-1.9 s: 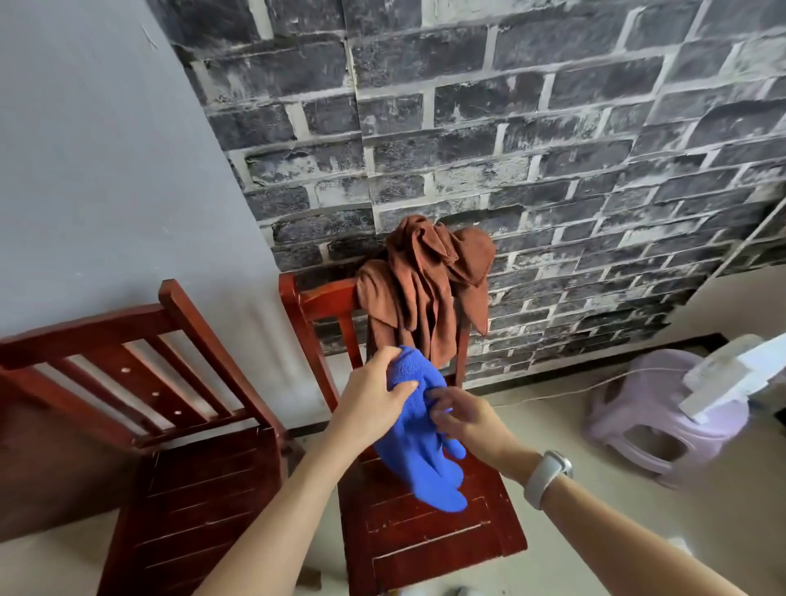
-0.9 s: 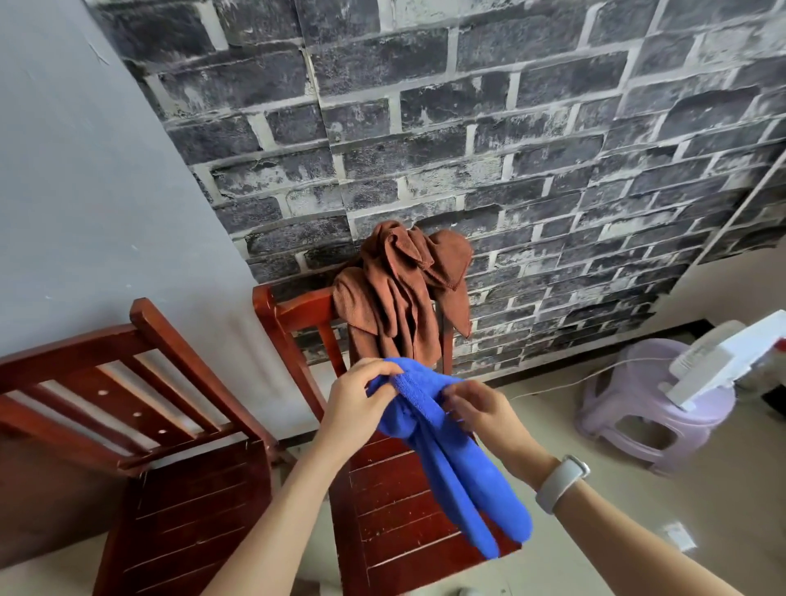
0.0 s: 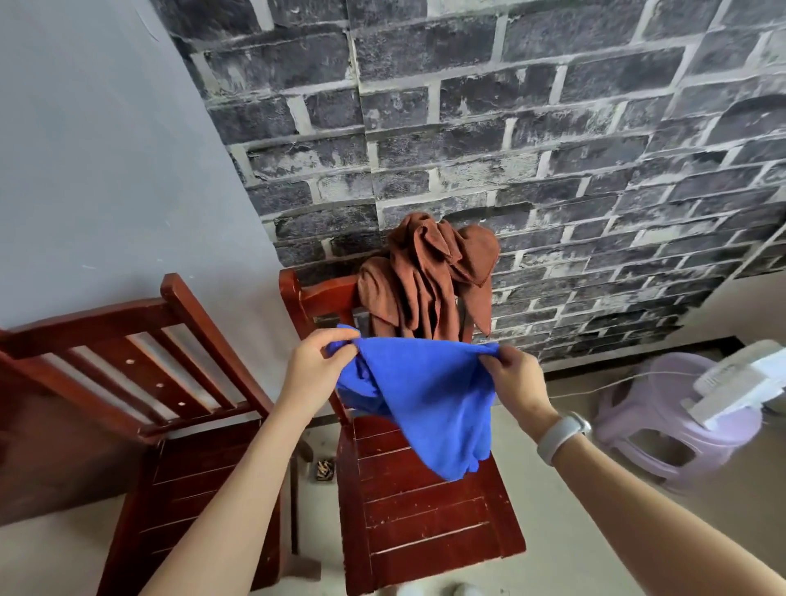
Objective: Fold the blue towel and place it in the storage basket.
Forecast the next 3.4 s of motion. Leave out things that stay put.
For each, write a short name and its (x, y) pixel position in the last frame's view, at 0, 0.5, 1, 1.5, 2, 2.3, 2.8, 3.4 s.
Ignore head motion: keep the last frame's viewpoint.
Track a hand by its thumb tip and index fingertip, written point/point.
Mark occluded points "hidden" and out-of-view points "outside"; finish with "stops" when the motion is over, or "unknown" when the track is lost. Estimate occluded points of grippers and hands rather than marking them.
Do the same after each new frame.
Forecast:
blue towel: (427, 393) (434, 399) (460, 423) (452, 420) (436, 444) (428, 443) (412, 405) (407, 394)
left hand: (352, 347)/(361, 332) (325, 360)/(331, 351) (364, 409)/(358, 363) (335, 381)/(341, 380) (358, 437)/(359, 408) (335, 410)/(336, 414) (307, 364)/(314, 362) (300, 369)/(310, 364)
right hand: (484, 352)/(483, 364) (548, 356)/(552, 362) (569, 356)/(570, 370) (576, 362)/(585, 379) (552, 390)/(545, 396) (527, 418)/(524, 415) (511, 370)/(507, 365) (518, 371)/(517, 367)

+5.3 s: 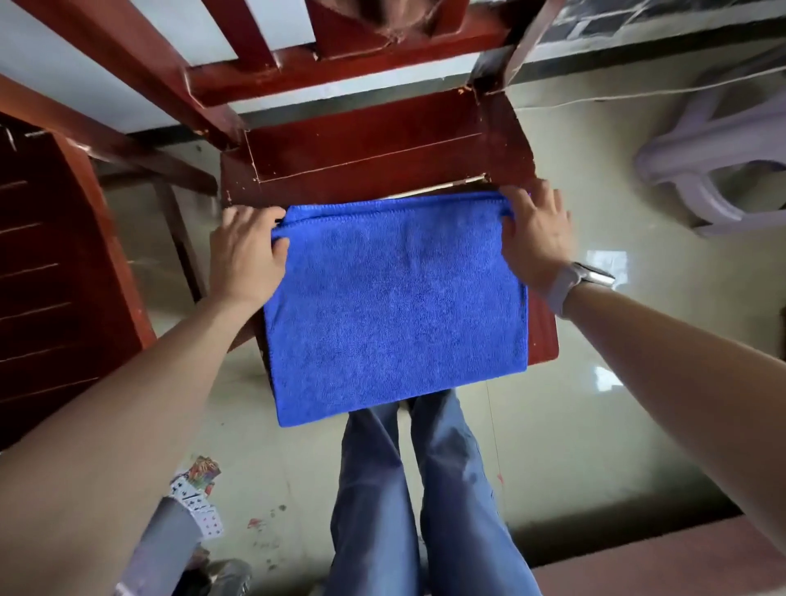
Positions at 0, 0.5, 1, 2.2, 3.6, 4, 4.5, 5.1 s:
blue towel: (399, 301) (400, 302) (395, 305) (413, 371) (474, 237) hidden (407, 329) (409, 332)
left hand: (277, 234)/(274, 210) (304, 238)/(298, 233) (272, 231)/(266, 229) (214, 315)/(219, 310) unknown
right hand: (510, 214)/(505, 185) (516, 213)/(513, 204) (514, 210)/(517, 199) (651, 293)/(638, 283) unknown

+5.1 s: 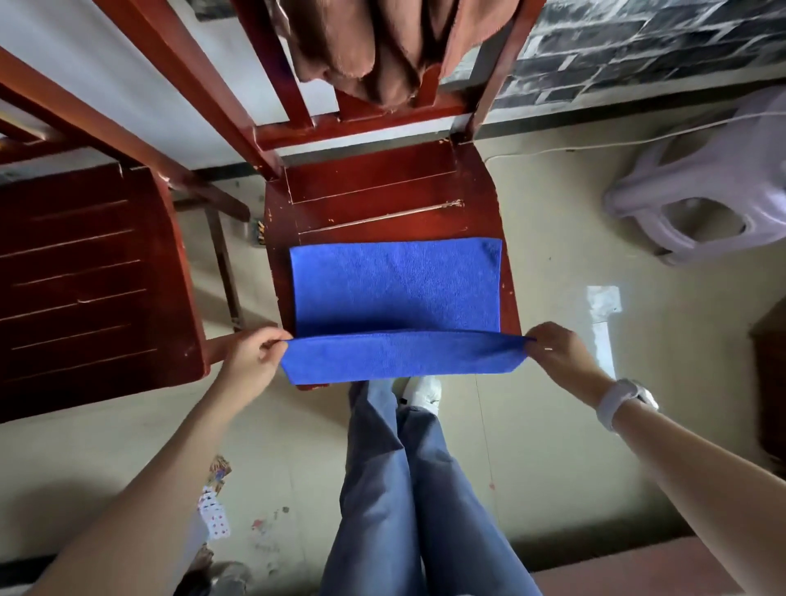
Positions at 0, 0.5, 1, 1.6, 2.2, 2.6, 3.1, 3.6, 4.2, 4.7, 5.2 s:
blue towel: (399, 313) (398, 295) (398, 295) (400, 295) (394, 293) (395, 293) (382, 293) (346, 298) (351, 300) (352, 299) (359, 293)
left hand: (282, 347)/(294, 344) (286, 250)/(298, 244) (283, 239)/(287, 235) (356, 265)/(351, 235) (348, 323)/(335, 294) (349, 327)/(333, 294) (352, 352)/(343, 335) (307, 328)/(310, 327) (294, 338)/(297, 323) (295, 342)/(298, 327) (295, 342)/(293, 330)
right hand: (528, 349)/(524, 348) (507, 246)/(504, 244) (513, 234)/(518, 229) (459, 258)/(460, 231) (494, 291)/(500, 294) (492, 292)/(499, 293) (447, 277)/(457, 280) (336, 272)/(330, 269) (302, 256)/(299, 248) (294, 263)/(296, 261) (296, 251)/(294, 254)

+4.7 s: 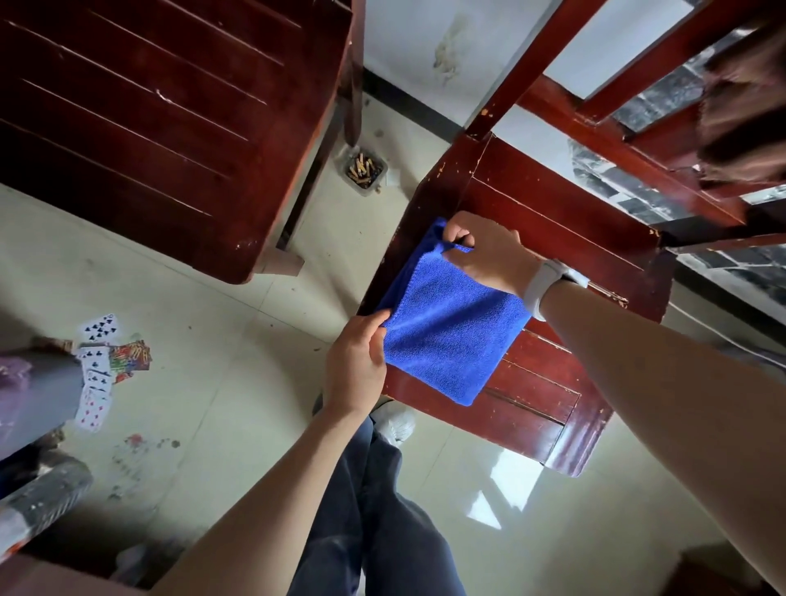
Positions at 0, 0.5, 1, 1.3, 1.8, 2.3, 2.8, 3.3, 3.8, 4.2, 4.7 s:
blue towel: (450, 316) (453, 312) (446, 310) (446, 310) (446, 310) (438, 312) (510, 308) (518, 325) (749, 578) outside outside
left hand: (379, 325)/(386, 308) (374, 322)/(375, 307) (374, 313)/(368, 296) (425, 303)/(432, 264) (437, 294)/(443, 243) (461, 255)/(466, 226) (481, 249)/(478, 231) (512, 270)/(507, 272) outside outside outside
right hand: (440, 242)/(445, 242) (449, 231)/(440, 230) (482, 229)/(471, 209) (476, 297)/(476, 258) (488, 313)/(495, 275) (472, 354)/(478, 362) (586, 337)/(590, 341) (579, 349)/(584, 349) outside outside outside

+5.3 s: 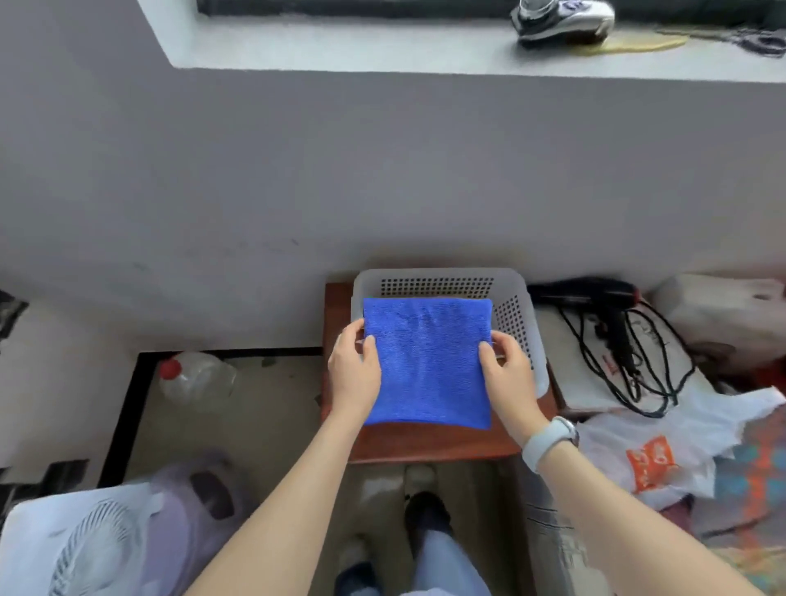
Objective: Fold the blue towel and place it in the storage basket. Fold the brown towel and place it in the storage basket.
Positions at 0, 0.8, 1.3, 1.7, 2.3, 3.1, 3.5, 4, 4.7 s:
blue towel: (427, 361) (430, 331) (429, 329) (429, 329) hidden hidden hidden hidden hidden
left hand: (366, 338)/(364, 319) (407, 327)/(392, 310) (407, 321)/(392, 305) (268, 368)/(252, 344) unknown
right hand: (482, 342)/(476, 335) (445, 328)/(437, 305) (433, 323)/(428, 302) (328, 346)/(316, 340) unknown

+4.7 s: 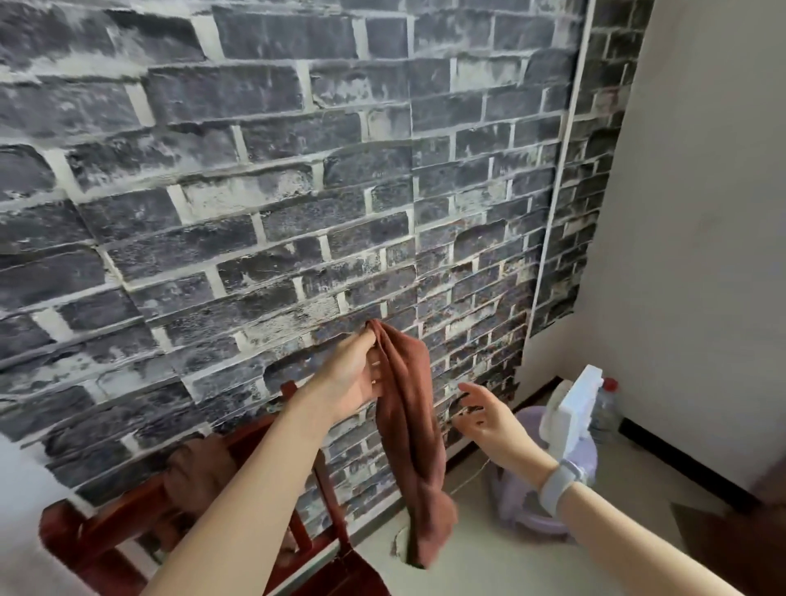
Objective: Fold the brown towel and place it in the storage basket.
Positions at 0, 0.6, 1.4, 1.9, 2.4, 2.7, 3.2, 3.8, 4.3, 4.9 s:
brown towel: (411, 436) (360, 465) (387, 462) (374, 479) (386, 528) (388, 575) outside outside outside outside
left hand: (378, 327)/(394, 343) (313, 369)/(321, 357) (363, 397)/(376, 391) (300, 438)/(299, 409) (275, 458)/(277, 465) (290, 552)/(286, 556) outside outside outside outside
right hand: (449, 422)/(449, 388) (394, 419)/(393, 426) (401, 460)/(396, 464) (439, 420)/(439, 415) (484, 428)/(484, 433) (457, 492)/(461, 498) (404, 547)/(405, 541) (379, 574)/(381, 571) outside outside

